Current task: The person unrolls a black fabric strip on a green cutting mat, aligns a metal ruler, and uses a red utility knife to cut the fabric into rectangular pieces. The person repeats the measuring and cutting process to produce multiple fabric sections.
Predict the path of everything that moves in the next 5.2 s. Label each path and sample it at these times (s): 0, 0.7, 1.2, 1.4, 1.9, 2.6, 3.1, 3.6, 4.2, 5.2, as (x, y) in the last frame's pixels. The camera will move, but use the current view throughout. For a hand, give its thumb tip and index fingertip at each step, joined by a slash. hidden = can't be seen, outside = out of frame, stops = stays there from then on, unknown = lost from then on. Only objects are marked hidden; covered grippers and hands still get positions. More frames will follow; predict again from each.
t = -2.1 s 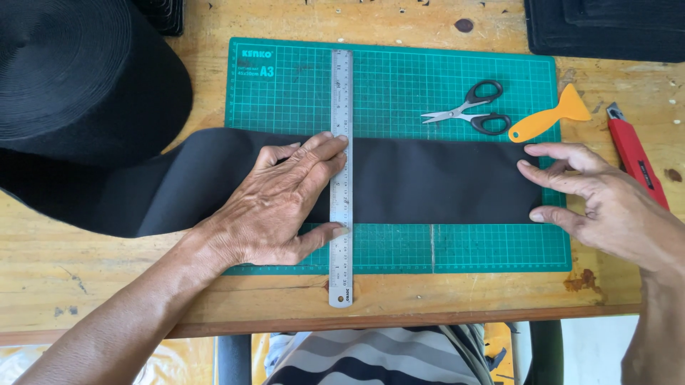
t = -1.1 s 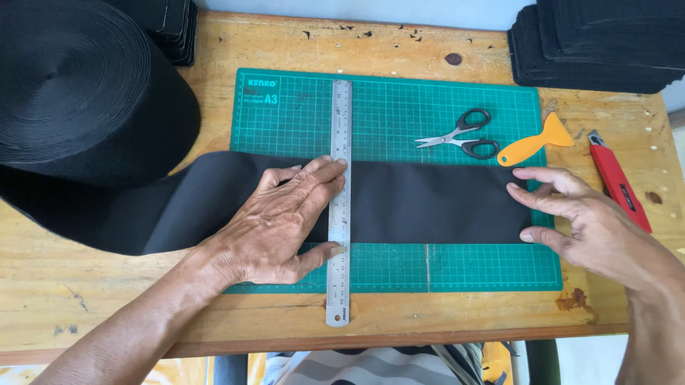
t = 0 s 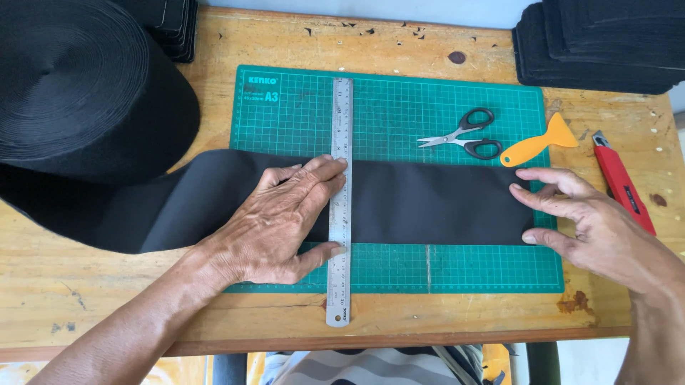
roll of black fabric strip: (96, 118) (104, 122) (105, 124) (105, 124) (104, 123) (110, 132) (119, 150) (122, 152) (117, 145) (106, 127)
right hand: (526, 241)/(511, 194) (528, 243)/(510, 191) (528, 242)/(509, 192) (528, 242)/(509, 192) (529, 243)/(510, 191) (503, 240)/(510, 201) (348, 325)/(376, 292) (340, 321)/(376, 290) (318, 341)/(345, 302) (328, 324)/(346, 297)

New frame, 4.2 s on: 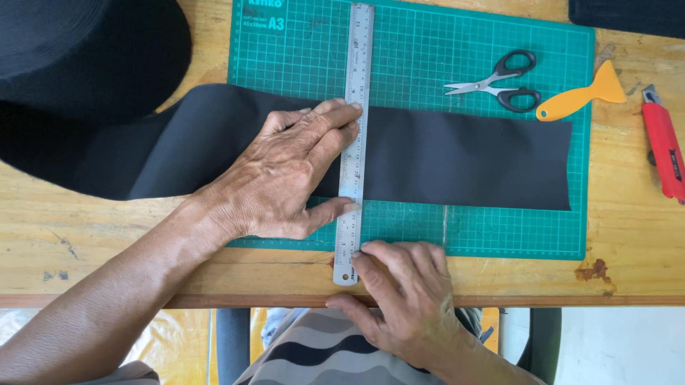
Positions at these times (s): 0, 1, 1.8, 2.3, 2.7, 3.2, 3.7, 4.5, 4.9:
red utility knife: (665, 144) (665, 144) (665, 144) (669, 139) (666, 166) (433, 199) (396, 153) (374, 156) (372, 159)
roll of black fabric strip: (91, 66) (74, 40) (84, 37) (123, 51) (67, 45) (54, 22) (33, 1) (37, 15) (39, 21)
left hand: (350, 207)/(356, 130) (352, 205)/(356, 128) (352, 205)/(359, 129) (353, 205)/(361, 132) (350, 206)/(356, 140) (351, 204)/(357, 133) (349, 205)/(358, 130) (344, 193)/(359, 130) (349, 192)/(357, 130)
right hand: (328, 298)/(357, 260) (340, 282)/(359, 255) (340, 290)/(362, 257) (642, 141)/(676, 112) (672, 144)/(680, 119) (412, 216)/(433, 142) (378, 163)/(397, 101) (357, 168)/(381, 103) (358, 174)/(377, 106)

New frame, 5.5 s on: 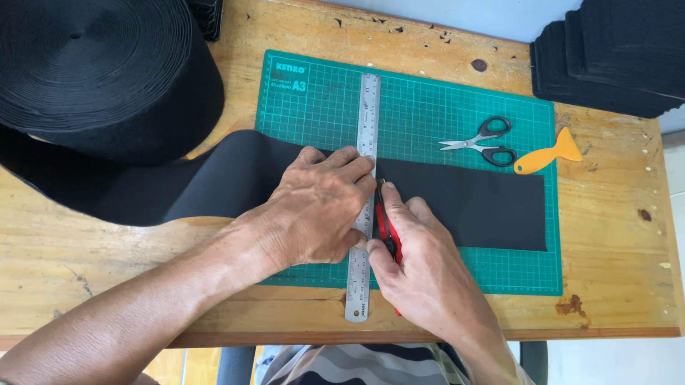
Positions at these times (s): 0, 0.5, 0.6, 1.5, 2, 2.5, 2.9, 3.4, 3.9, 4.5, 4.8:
red utility knife: (386, 235) (388, 264) (387, 273) (390, 306) (414, 213) (403, 208) (396, 208) (388, 236) (392, 290) (543, 242) (606, 222)
roll of black fabric strip: (107, 90) (117, 100) (119, 101) (114, 102) (106, 88) (106, 89) (106, 90) (110, 95) (120, 99) (145, 92) (131, 89)
right hand: (372, 240)/(387, 182) (374, 272)/(386, 211) (374, 281)/(387, 219) (377, 320)/(386, 249) (395, 218)/(403, 164) (386, 210)/(392, 160) (381, 211)/(389, 159) (375, 243)/(386, 185) (374, 298)/(384, 236) (512, 262)/(543, 212) (579, 222)/(599, 198)

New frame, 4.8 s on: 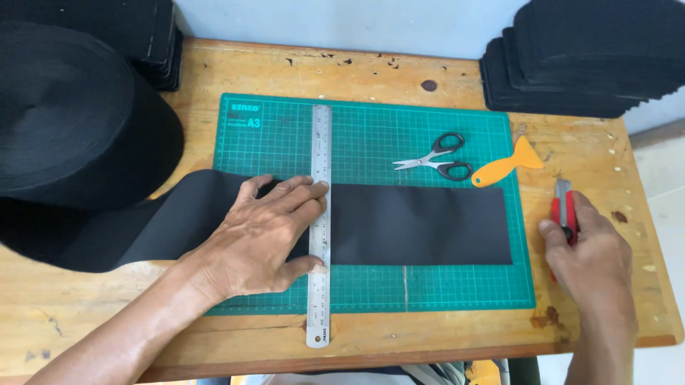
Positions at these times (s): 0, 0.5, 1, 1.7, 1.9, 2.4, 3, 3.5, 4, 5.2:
metal ruler: (320, 222) (320, 221) (337, 207) stops
roll of black fabric strip: (80, 139) (66, 137) (62, 139) (71, 140) (69, 138) (48, 132) (81, 130) stops
rectangular black fabric piece: (420, 225) (432, 225) (450, 221) (444, 219) (443, 218) (449, 218) (427, 224) (394, 211) (382, 196) (404, 158)
left hand: (318, 268)/(325, 207) (321, 265)/(323, 202) (298, 281)/(295, 196) (207, 138)/(187, 116) (162, 115)/(174, 107) (162, 58)/(154, 46) (361, 163)/(333, 161) (353, 127)/(326, 95) (345, 145)/(315, 93) (342, 144)/(308, 86)
right hand: (549, 224)/(568, 199) (502, 223)/(524, 180) (519, 230)/(529, 190) (516, 227)/(512, 202) (515, 227)/(511, 203) (517, 227)/(522, 205) (491, 255)/(501, 220) (442, 309)/(434, 258) (421, 285)/(420, 234) (441, 196)/(444, 170)

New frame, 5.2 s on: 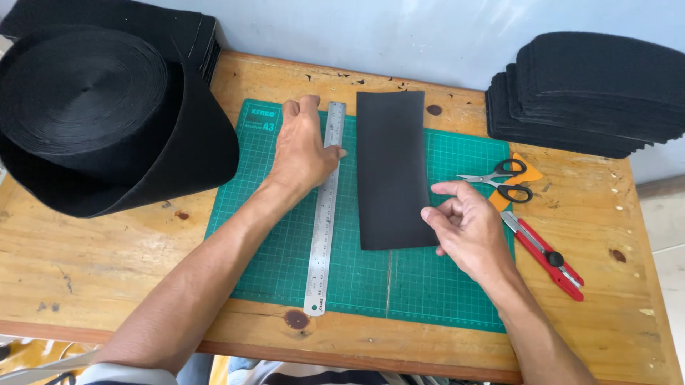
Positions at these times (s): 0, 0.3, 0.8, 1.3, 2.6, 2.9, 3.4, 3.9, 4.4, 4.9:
metal ruler: (325, 205) (332, 208) (338, 208) (347, 211) (338, 218) (336, 220) (335, 228) (334, 231) (335, 232) (341, 227)
rectangular black fabric piece: (393, 173) (414, 169) (418, 169) (428, 164) (437, 169) (437, 168) (434, 168) (433, 167) stops
left hand: (341, 156)/(316, 102) (350, 165)/(326, 106) (361, 177)/(345, 125) (364, 173)/(364, 142) (396, 226)/(400, 223) (393, 231)/(402, 225) (381, 240)/(401, 229) (379, 242)/(401, 227) (380, 240)/(403, 226) (389, 237)/(407, 222)
right hand: (427, 214)/(434, 191) (454, 210)/(462, 192) (462, 206)/(467, 196) (469, 207)/(465, 202) (465, 214)/(465, 213) (465, 224)/(458, 218) (459, 232)/(450, 227) (456, 248)/(448, 227) (448, 257)/(448, 227) (455, 247)/(453, 223)

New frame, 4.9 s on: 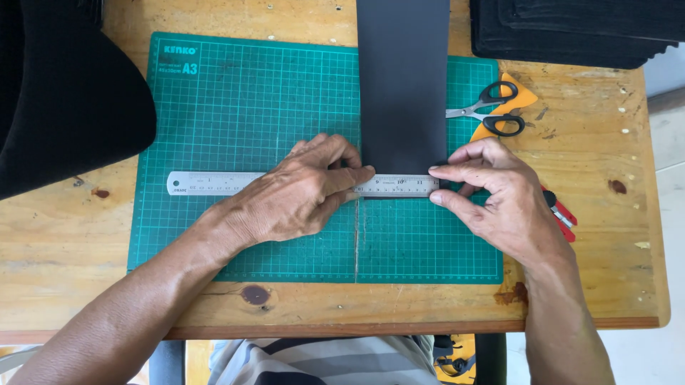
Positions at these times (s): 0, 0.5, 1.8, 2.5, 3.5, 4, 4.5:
red utility knife: (555, 209) (555, 209) (555, 209) (555, 209) (555, 209) (546, 188) (493, 248)
left hand: (354, 194)/(375, 174) (350, 196)/(375, 175) (349, 198)/(375, 181) (350, 197)/(375, 181) (406, 187)/(422, 192) (404, 187)/(429, 193) (402, 189)/(442, 188)
right hand: (434, 197)/(431, 170) (435, 198)/(431, 171) (438, 181)/(436, 172) (438, 181)/(436, 172) (445, 180)/(442, 179) (520, 194)/(525, 160) (469, 248)/(475, 222)

